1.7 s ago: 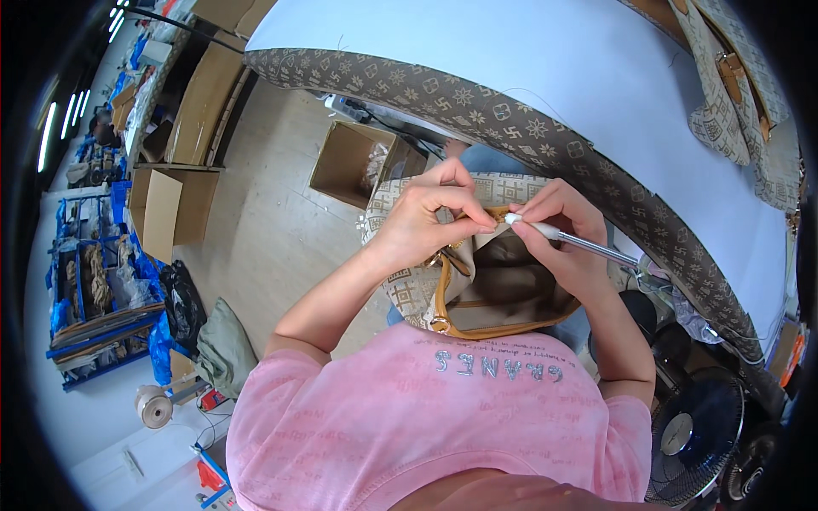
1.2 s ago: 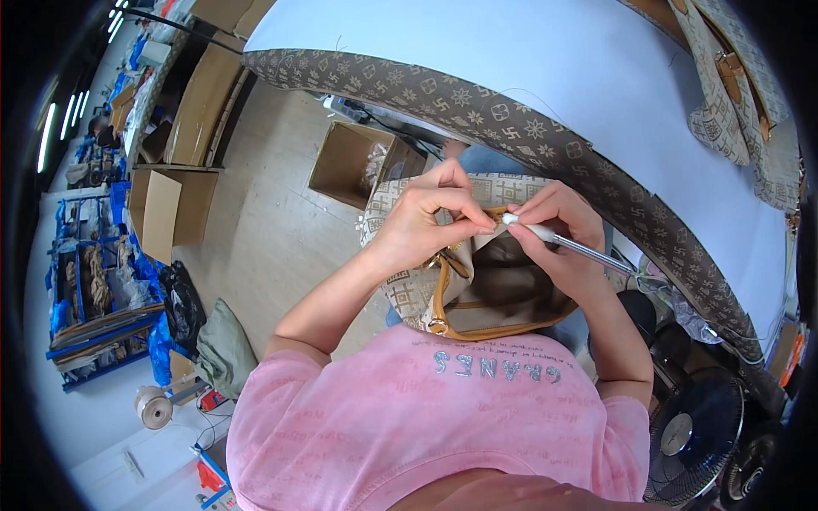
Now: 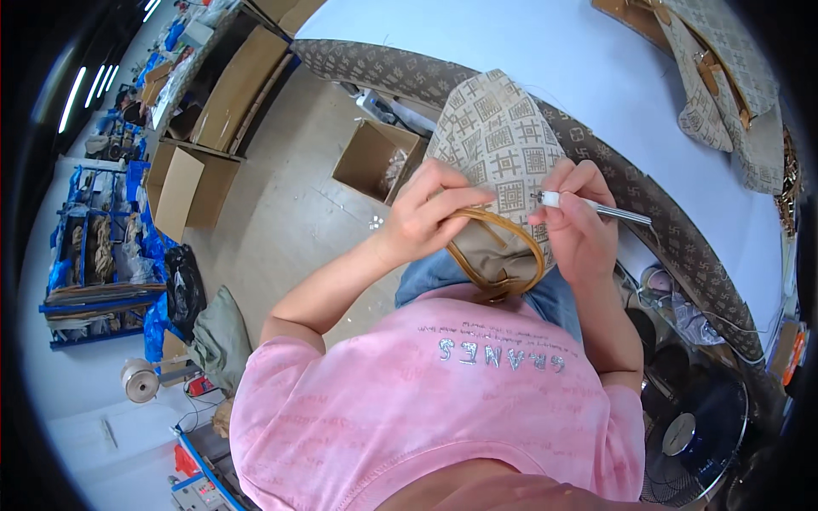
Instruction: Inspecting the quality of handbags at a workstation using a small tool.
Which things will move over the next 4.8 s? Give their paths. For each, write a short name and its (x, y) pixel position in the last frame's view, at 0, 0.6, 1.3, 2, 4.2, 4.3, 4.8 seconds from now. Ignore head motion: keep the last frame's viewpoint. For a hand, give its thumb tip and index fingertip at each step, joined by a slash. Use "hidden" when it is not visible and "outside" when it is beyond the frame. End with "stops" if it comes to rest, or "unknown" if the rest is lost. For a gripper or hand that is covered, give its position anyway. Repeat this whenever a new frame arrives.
corded silver pen tool with white grip: (594, 208) (584, 220) (576, 249) (572, 253) (560, 251) (560, 252) (698, 210)
left hand: (468, 208)/(484, 199) (481, 247)/(492, 237) (485, 231)/(486, 227) (486, 232)/(488, 228) unknown
right hand: (566, 196)/(566, 196) (553, 216)/(557, 213) (526, 248)/(531, 244) (523, 252)/(527, 246) (510, 252)/(515, 242) (510, 252)/(515, 243) (675, 179)/(673, 189)

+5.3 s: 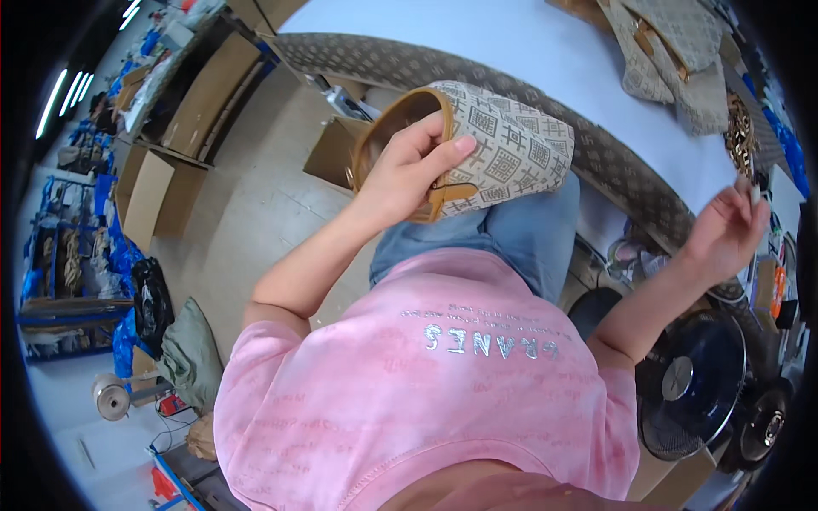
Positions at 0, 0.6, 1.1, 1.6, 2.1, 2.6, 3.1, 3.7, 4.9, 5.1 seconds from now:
beige patterned handbag with tan trim: (479, 147) (525, 170) (512, 133) (521, 132) (521, 139) (521, 143) (518, 145) (519, 147) (489, 128) (496, 140)
corded silver pen tool with white grip: (754, 224) (707, 146) (570, 95) (572, 112) (568, 115) (561, 126) (558, 132) (558, 133) (762, 154) (792, 181)
left hand: (471, 164)/(472, 162) (490, 89)/(509, 107) (480, 76)/(482, 72) (486, 117)/(490, 107) (484, 121)/(490, 112) (486, 122)/(494, 112) (487, 123)/(498, 113) (489, 124)/(499, 115) (395, 159)/(386, 166) (398, 114)/(416, 106)
right hand: (760, 212)/(755, 219) (700, 121)/(699, 128) (543, 84)/(546, 92) (529, 107)/(540, 111) (524, 118)/(534, 119) (517, 129)/(527, 126) (515, 134)/(524, 130) (514, 135)/(523, 132) (768, 147)/(763, 155) unknown

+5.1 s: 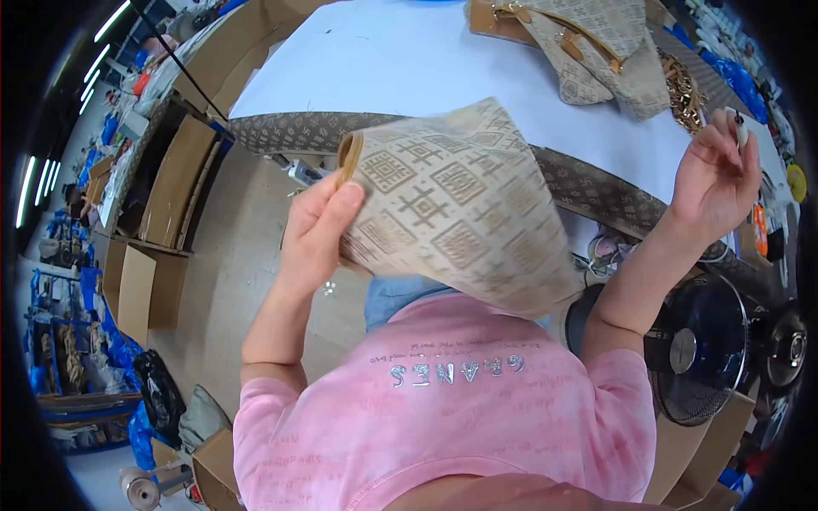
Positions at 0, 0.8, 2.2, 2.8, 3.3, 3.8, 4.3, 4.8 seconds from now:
beige patterned handbag with tan trim: (454, 204) (484, 203) (481, 206) (481, 209) (481, 208) (483, 209) (487, 205) (524, 156)
corded silver pen tool with white grip: (743, 143) (535, 151) (521, 175) (516, 190) (517, 195) (516, 195) (549, 170) (664, 164)
left hand: (362, 204)/(376, 189) (461, 159)/(472, 150) (445, 205)/(438, 202) (449, 186)/(441, 184) (450, 185)/(443, 184) (451, 187)/(444, 186) (455, 188)/(446, 157) (412, 171)/(378, 127)
right hand: (751, 147)/(745, 159) (511, 144)/(515, 151) (481, 185)/(488, 180) (478, 196)/(483, 188) (476, 199)/(481, 189) (475, 199)/(482, 189) (499, 184)/(508, 159) (615, 147)/(642, 148)

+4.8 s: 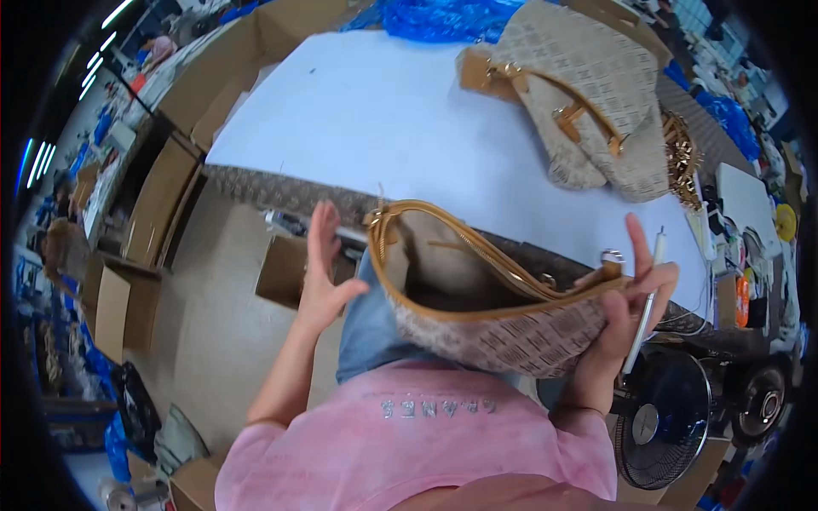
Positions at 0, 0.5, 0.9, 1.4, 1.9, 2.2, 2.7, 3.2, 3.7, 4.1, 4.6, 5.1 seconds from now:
beige patterned handbag with tan trim: (492, 300) (359, 56) (332, 65) (332, 67) (322, 75) (325, 71) (317, 76) stops
beige patterned handbag with tan trim: (588, 66) (588, 66) (588, 66) (588, 66) (588, 66) (588, 66) (585, 73) (551, 34) (574, 57) (573, 41) (452, 52) (461, 65)
corded silver pen tool with white grip: (645, 307) (712, 300) (702, 284) hidden hidden hidden (678, 229) (651, 169) (632, 194) hidden hidden hidden
left hand: (379, 276)/(347, 220) (260, 102)/(266, 95) (312, 81)/(296, 69) (326, 75)/(310, 81) (318, 87)/(299, 98) (318, 95)/(303, 98) (537, 54)/(549, 33) (534, 59)/(553, 52) (547, 65)/(567, 65) (530, 37)/(534, 21) (354, 26)/(352, 20) (383, 32)/(383, 16)
right hand: (597, 285)/(627, 281) (716, 254)/(727, 264) (706, 245)/(712, 249) (713, 205)/(723, 188) (706, 187)/(705, 165) (693, 188)/(699, 184) (693, 197)/(699, 205) (665, 167)/(674, 166) (648, 181)/(649, 178) (678, 202)/(680, 190) (602, 86)/(605, 78) (671, 138)/(677, 135)

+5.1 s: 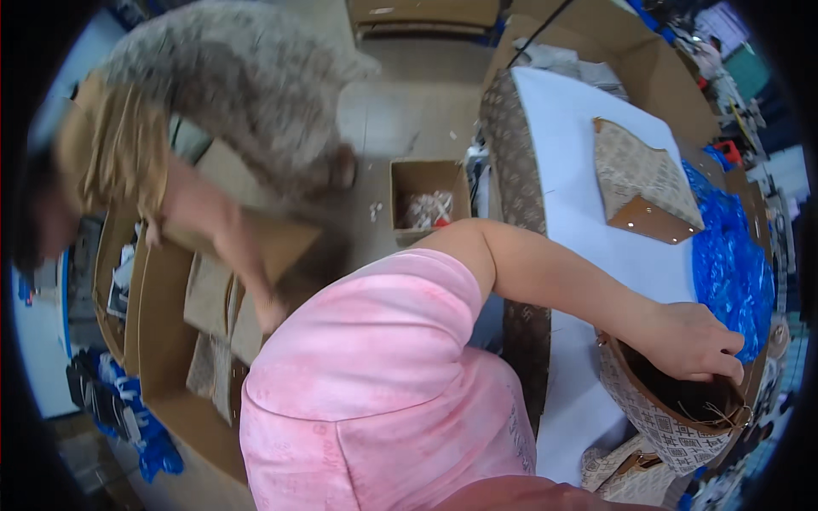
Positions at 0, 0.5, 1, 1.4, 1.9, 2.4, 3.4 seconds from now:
beige patterned handbag with tan trim: (671, 402) (645, 454) (583, 468) (581, 430) (470, 459) (492, 407) (493, 406)
corded silver pen tool with white grip: hidden hidden hidden hidden outside (533, 473) (565, 462)
right hand: outside outside outside outside (510, 483)/outside (555, 439)/(557, 463) (586, 426)/(594, 429)

